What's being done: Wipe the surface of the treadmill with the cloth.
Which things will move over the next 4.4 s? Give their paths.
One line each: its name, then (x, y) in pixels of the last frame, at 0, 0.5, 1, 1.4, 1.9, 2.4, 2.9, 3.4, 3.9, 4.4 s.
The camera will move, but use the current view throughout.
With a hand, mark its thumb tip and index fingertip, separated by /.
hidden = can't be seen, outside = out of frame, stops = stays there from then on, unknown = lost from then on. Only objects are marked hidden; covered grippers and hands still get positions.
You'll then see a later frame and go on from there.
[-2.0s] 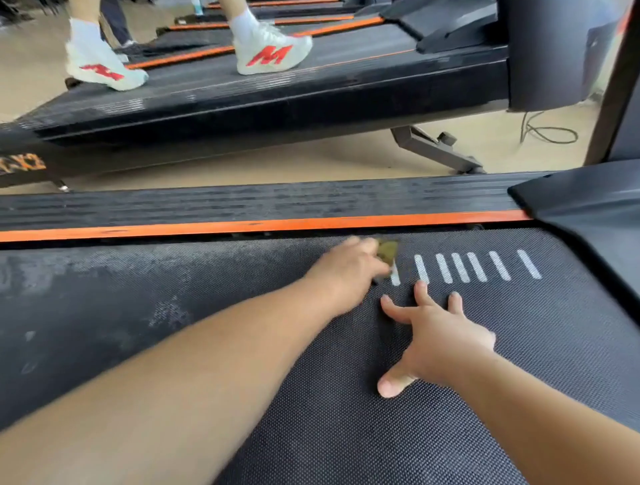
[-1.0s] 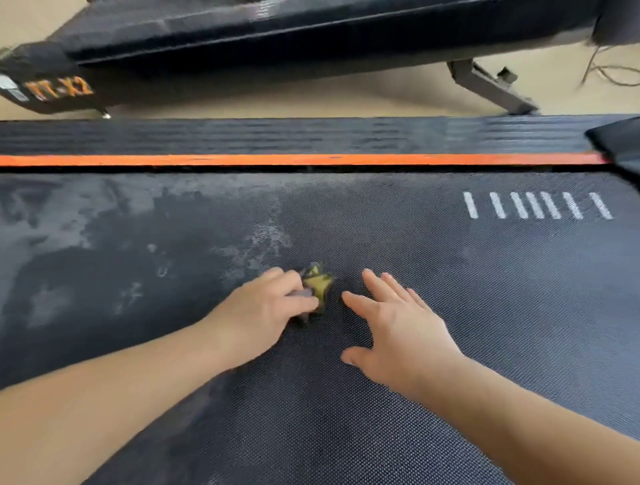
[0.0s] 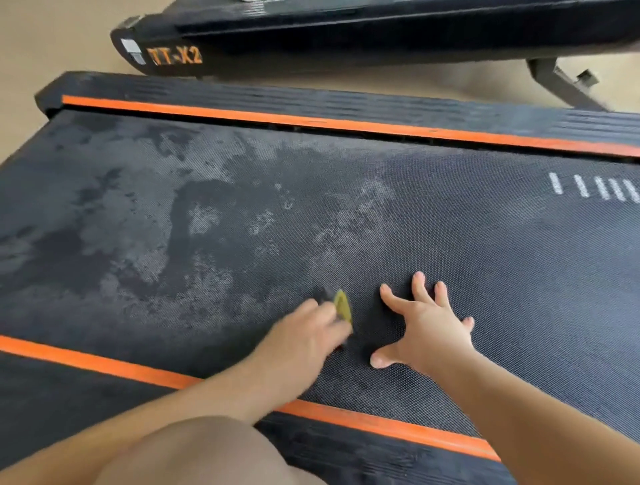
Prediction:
grey and yellow-green cloth: (342, 312) (324, 313) (292, 275) (246, 284) (251, 300) (336, 370) (323, 345) (273, 285) (301, 248) (348, 267)
left hand: (332, 332)/(347, 333) (316, 326)/(316, 323) (289, 285)/(283, 284) (235, 309)/(239, 300) (237, 320)/(240, 312) (324, 374)/(332, 363) (320, 358)/(331, 359) (263, 299)/(275, 297) (293, 254)/(298, 256) (342, 278)/(351, 284)

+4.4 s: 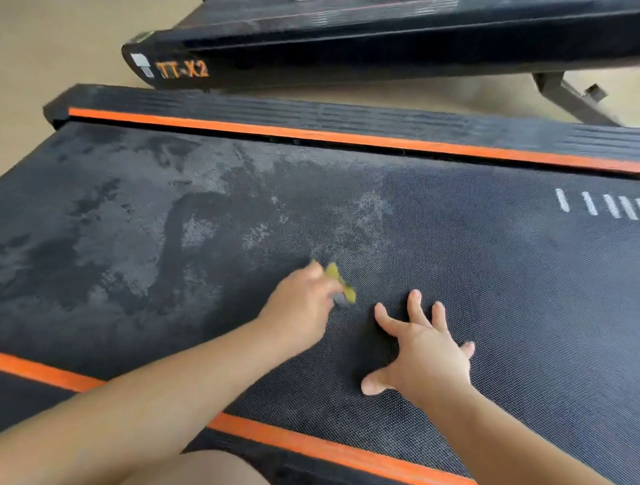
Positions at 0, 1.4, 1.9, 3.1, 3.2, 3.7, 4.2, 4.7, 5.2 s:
grey and yellow-green cloth: (341, 286) (354, 260) (350, 263) (409, 259) (384, 237) (345, 209) (349, 205) (384, 219) (366, 193)
left hand: (334, 297)/(344, 303) (326, 271)/(348, 271) (332, 268)/(336, 266) (397, 269)/(400, 264) (361, 240)/(370, 234) (336, 218)/(344, 205) (335, 212)/(338, 201) (371, 234)/(378, 225) (354, 205)/(360, 206)
right hand: (363, 389)/(376, 296) (362, 388)/(377, 294) (384, 346)/(402, 262) (405, 338)/(408, 258) (405, 338)/(407, 258) (404, 337)/(408, 257) (404, 337)/(407, 257) (404, 338)/(407, 257) (404, 300)/(404, 226)

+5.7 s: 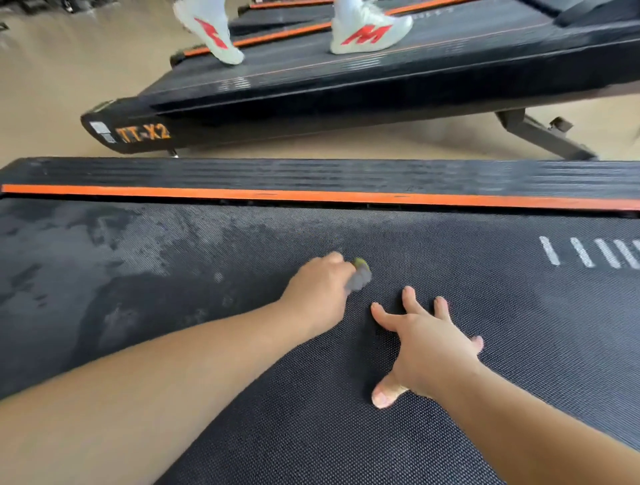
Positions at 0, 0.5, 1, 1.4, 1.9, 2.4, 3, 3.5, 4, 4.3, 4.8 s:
grey and yellow-green cloth: (359, 275) (344, 266) (313, 246) (315, 247) (354, 270) (299, 235) (339, 217) (318, 207) (378, 224) (289, 214) (385, 247)
left hand: (344, 288)/(346, 287) (323, 278)/(325, 274) (299, 253)/(300, 255) (304, 257)/(307, 257) (339, 287)/(350, 284) (293, 244)/(289, 240) (326, 226)/(325, 225) (303, 216)/(303, 214) (365, 235)/(365, 237) (275, 224)/(277, 227) (347, 267)/(350, 239)
right hand: (373, 406)/(369, 299) (373, 407)/(369, 299) (374, 406)/(369, 297) (374, 405)/(369, 297) (374, 409)/(369, 301) (344, 349)/(356, 260) (349, 347)/(355, 265) (348, 346)/(354, 263) (346, 345)/(353, 262) (348, 346)/(354, 263) (367, 312)/(394, 264)

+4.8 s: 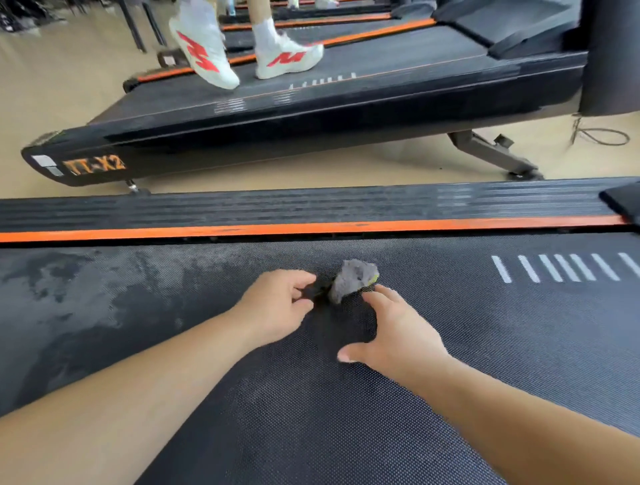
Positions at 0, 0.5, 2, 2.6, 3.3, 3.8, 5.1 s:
grey and yellow-green cloth: (350, 281) (332, 298) (308, 264) (293, 379) outside outside outside
left hand: (314, 305)/(315, 274) (290, 345)/(265, 292) (291, 341)/(266, 291) (276, 375)/(292, 344) outside outside outside
right hand: (336, 352)/(360, 297) (337, 306)/(333, 284) (318, 271)/(315, 263) (286, 347)/(278, 357) outside/(133, 478) outside outside

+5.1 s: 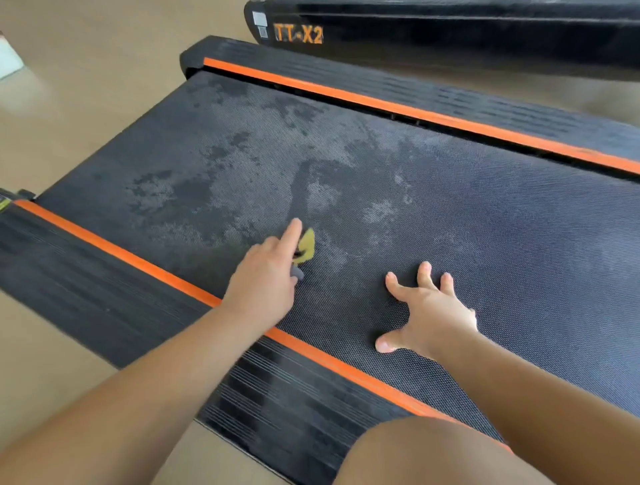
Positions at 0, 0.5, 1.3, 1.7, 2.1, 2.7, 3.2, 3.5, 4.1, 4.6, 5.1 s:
grey and yellow-green cloth: (302, 254) (375, 318) (329, 308) (309, 280) (330, 310) (318, 306) (398, 346) (423, 352) (339, 266) (342, 268) (341, 259)
left hand: (298, 280)/(300, 241) (369, 329)/(370, 315) (329, 292)/(326, 267) (299, 281)/(305, 272) (323, 304)/(317, 303) (313, 299)/(313, 299) (381, 349)/(391, 347) (414, 353)/(413, 351) (329, 286)/(344, 271) (331, 271)/(345, 264) (329, 255)/(340, 256)
right hand: (373, 349)/(386, 268) (369, 349)/(385, 268) (373, 349)/(385, 268) (372, 349)/(386, 267) (373, 350)/(385, 267) (372, 345)/(392, 267) (428, 372)/(431, 308) (428, 371)/(430, 308) (428, 378)/(426, 310) (389, 320)/(397, 252) (361, 317)/(368, 251)

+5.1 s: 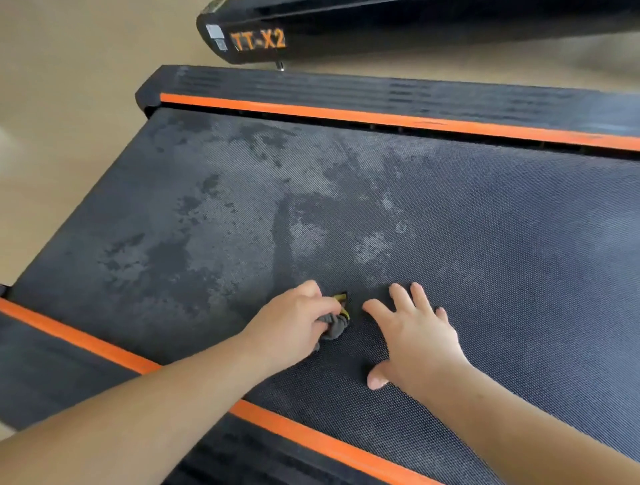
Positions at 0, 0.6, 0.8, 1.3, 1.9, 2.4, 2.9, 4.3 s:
grey and yellow-green cloth: (335, 318) (286, 274) (331, 327) (335, 318) (300, 263) (350, 327) (397, 288) (391, 252)
left hand: (321, 316)/(334, 314) (273, 290)/(279, 285) (321, 339)/(320, 337) (326, 340)/(332, 312) (294, 274)/(292, 268) (338, 341)/(335, 337) (378, 288)/(375, 288) (374, 265)/(383, 253)
right hand: (368, 384)/(364, 299) (347, 381)/(360, 295) (348, 381)/(360, 293) (351, 380)/(363, 293) (354, 379)/(363, 293) (351, 377)/(364, 289) (391, 363)/(428, 276) (395, 361)/(432, 275)

